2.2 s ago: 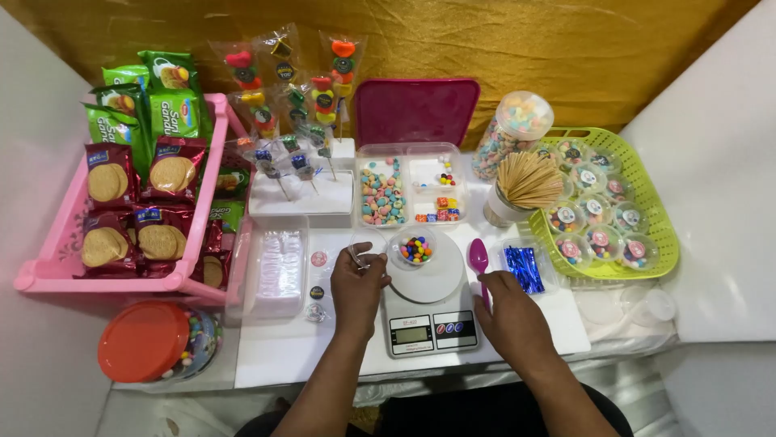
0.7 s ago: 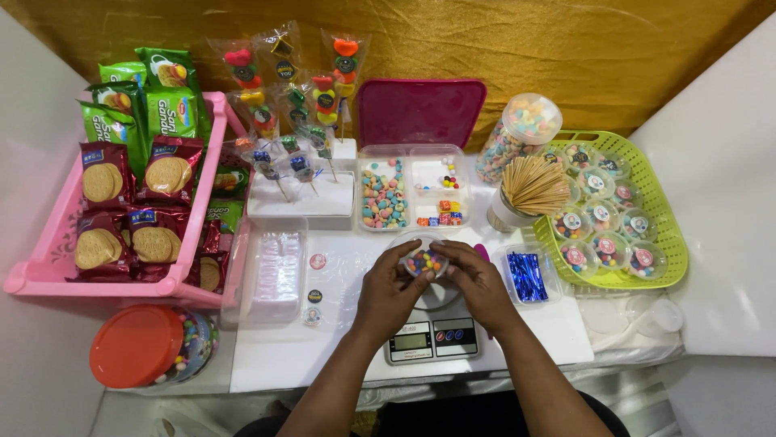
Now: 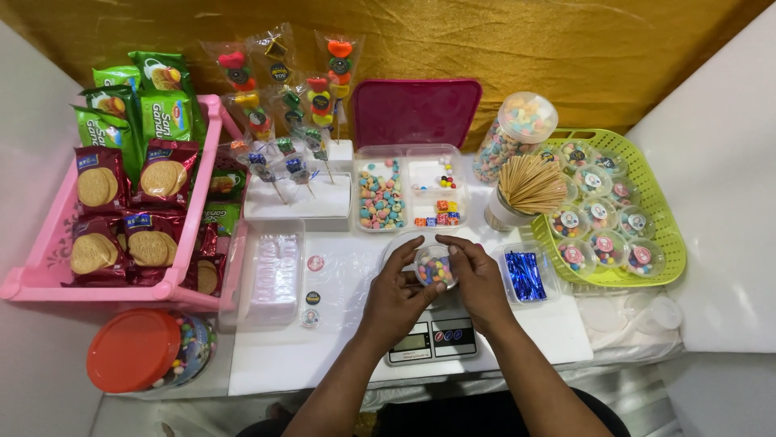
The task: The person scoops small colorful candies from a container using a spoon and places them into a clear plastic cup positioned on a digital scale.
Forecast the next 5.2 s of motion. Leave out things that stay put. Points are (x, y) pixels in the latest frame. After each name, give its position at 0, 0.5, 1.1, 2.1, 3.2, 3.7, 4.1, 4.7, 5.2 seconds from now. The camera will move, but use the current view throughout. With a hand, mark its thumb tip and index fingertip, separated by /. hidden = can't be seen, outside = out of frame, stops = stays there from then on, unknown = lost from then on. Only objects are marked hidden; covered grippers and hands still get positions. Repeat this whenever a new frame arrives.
clear plastic cup of colorful candies: (435, 272) (427, 286) (434, 280) (429, 276) (436, 268) stops
clear round plastic lid: (434, 263) (427, 279) (434, 275) (429, 271) (436, 264) stops
left hand: (444, 286)/(420, 243) (416, 257)/(420, 257) (425, 274)/(431, 255) (448, 291)/(430, 257) (302, 318)/(315, 315) (301, 325)/(309, 324) (305, 321)/(309, 335) (306, 320)/(311, 337) (305, 331)/(313, 345)
right hand: (452, 247)/(436, 234) (439, 264)/(421, 254) (447, 256)/(431, 248) (445, 259)/(429, 240) (454, 255)/(441, 241) stops

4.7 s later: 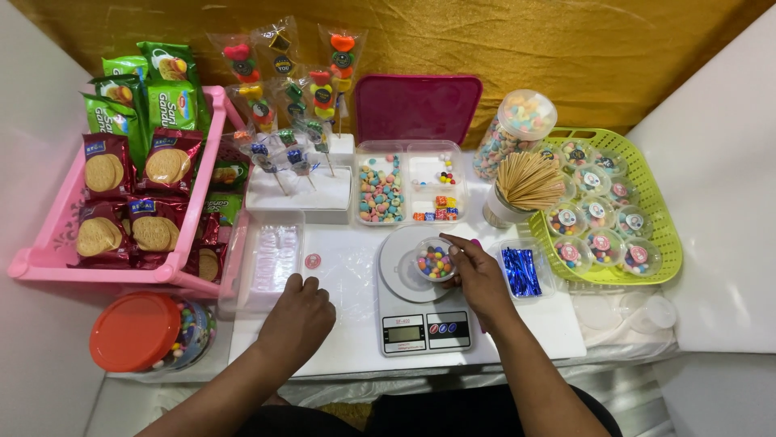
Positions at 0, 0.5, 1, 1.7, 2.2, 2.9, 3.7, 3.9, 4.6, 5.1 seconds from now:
left hand: (305, 311)/(309, 327) (304, 322)/(311, 336) (307, 319)/(311, 321) (312, 323)/(321, 318) (347, 310)/(336, 281) (351, 302)/(335, 275) (405, 253)/(406, 239) (407, 254)/(415, 248) (415, 259)/(424, 243) (420, 265)/(428, 252)
right hand: (451, 249)/(441, 237) (452, 249)/(441, 237) (454, 250)/(442, 235) (453, 249)/(440, 235) (454, 250)/(441, 235) (454, 249)/(441, 234) (446, 255)/(435, 238) (443, 255)/(433, 239) stops

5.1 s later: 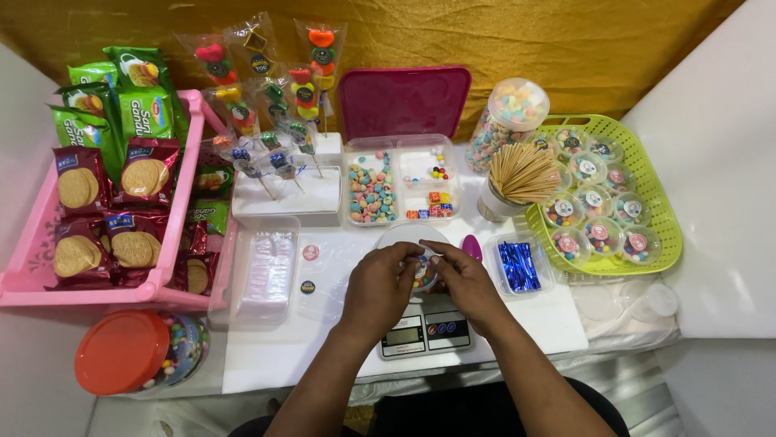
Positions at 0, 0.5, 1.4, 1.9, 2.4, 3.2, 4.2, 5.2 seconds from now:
left hand: (414, 266)/(422, 252) (414, 265)/(424, 253) (417, 270)/(415, 250) (414, 287)/(412, 254) (416, 296)/(406, 248) (318, 227)/(315, 221) (338, 233)/(335, 227) (375, 253)/(366, 244)
right hand: (434, 258)/(422, 240) (431, 261)/(417, 244) (437, 255)/(426, 245) (434, 257)/(426, 248) (440, 258)/(433, 245) (502, 224)/(491, 217) (476, 237)/(466, 230) (432, 263)/(432, 253)

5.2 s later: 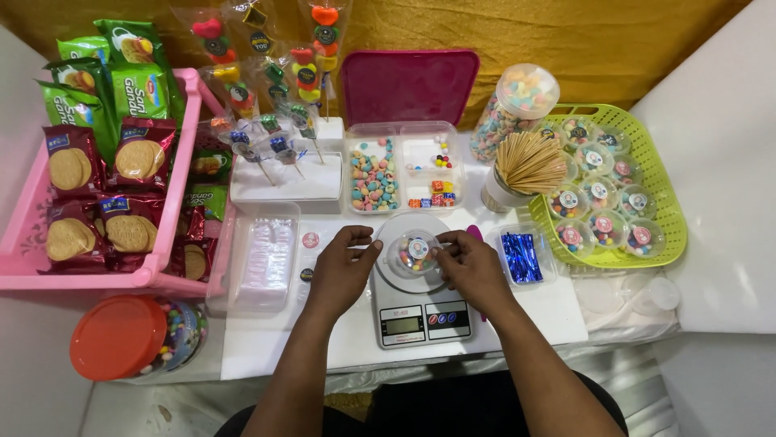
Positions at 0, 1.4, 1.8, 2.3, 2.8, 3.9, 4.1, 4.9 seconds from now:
clear plastic cup of colorful candies: (415, 255) (629, 150) (623, 138) (620, 133) stops
clear round plastic lid: (416, 250) (631, 146) (625, 134) (623, 130) stops
small round white sticker: (417, 249) (632, 145) (627, 133) (626, 128) stops
right hand: (435, 253)/(434, 243) (657, 150)/(654, 146) (646, 144)/(647, 134) (638, 142)/(641, 132) (649, 143)/(644, 133) (629, 302)/(648, 285) (639, 300)/(651, 286) (654, 296)/(681, 275)

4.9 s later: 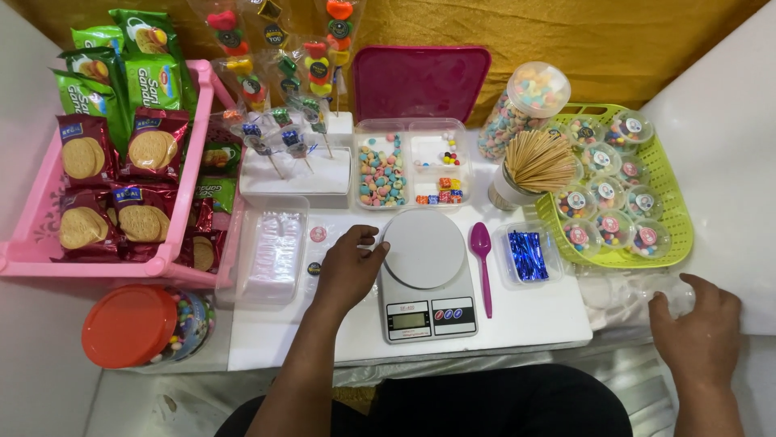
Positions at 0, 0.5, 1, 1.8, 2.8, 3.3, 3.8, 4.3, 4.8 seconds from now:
purple plastic spoon: (483, 260) (483, 260) (483, 260) (483, 260) (483, 260) (483, 260) (482, 251) (489, 229) (467, 151)
empty clear plastic cup: (673, 297) (686, 295) (710, 283) (482, 239) (423, 245) (418, 244) stops
clear round plastic lid: (673, 293) (686, 290) (709, 278) (405, 268) (371, 245) (355, 241) stops
left hand: (385, 245)/(376, 235) (386, 244)/(376, 235) (383, 245)/(375, 234) (413, 286)/(414, 232) (384, 242)/(370, 218) (376, 235)/(355, 219) (379, 238)/(355, 219) (378, 237)/(364, 223) (373, 231)/(364, 222)
right hand: (658, 298)/(686, 277) (679, 296)/(705, 276) (701, 281)/(732, 259) (485, 227)/(486, 220) (453, 239)/(449, 226) (452, 240)/(444, 231) (487, 279)/(485, 265) (488, 266)/(486, 257) (481, 177)/(474, 169)

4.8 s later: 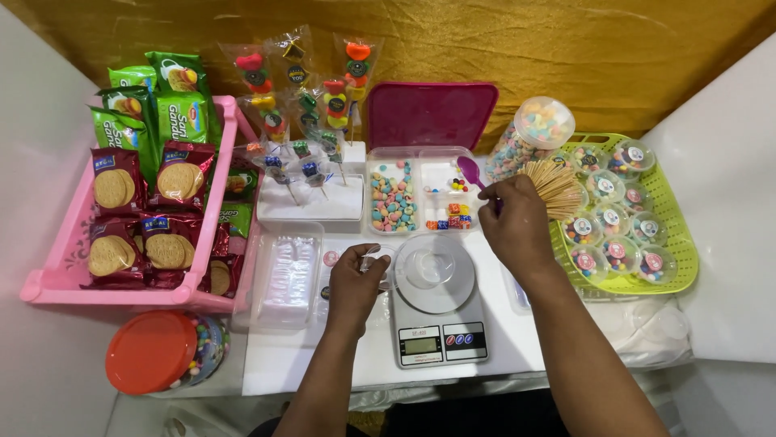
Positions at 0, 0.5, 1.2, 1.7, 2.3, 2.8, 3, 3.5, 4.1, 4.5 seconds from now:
purple plastic spoon: (478, 182) (468, 172) (470, 185) (456, 186) (480, 164) (470, 176) (470, 171) (463, 173) (455, 182) (475, 180)
right hand: (491, 206)/(485, 198) (481, 191)/(475, 182) (481, 207)/(475, 196) (469, 195)/(472, 186) (484, 163)/(482, 156) (476, 171)/(471, 168) (478, 165)/(474, 162) (476, 166)/(470, 163) (464, 179)/(462, 174) (485, 180)/(481, 175)

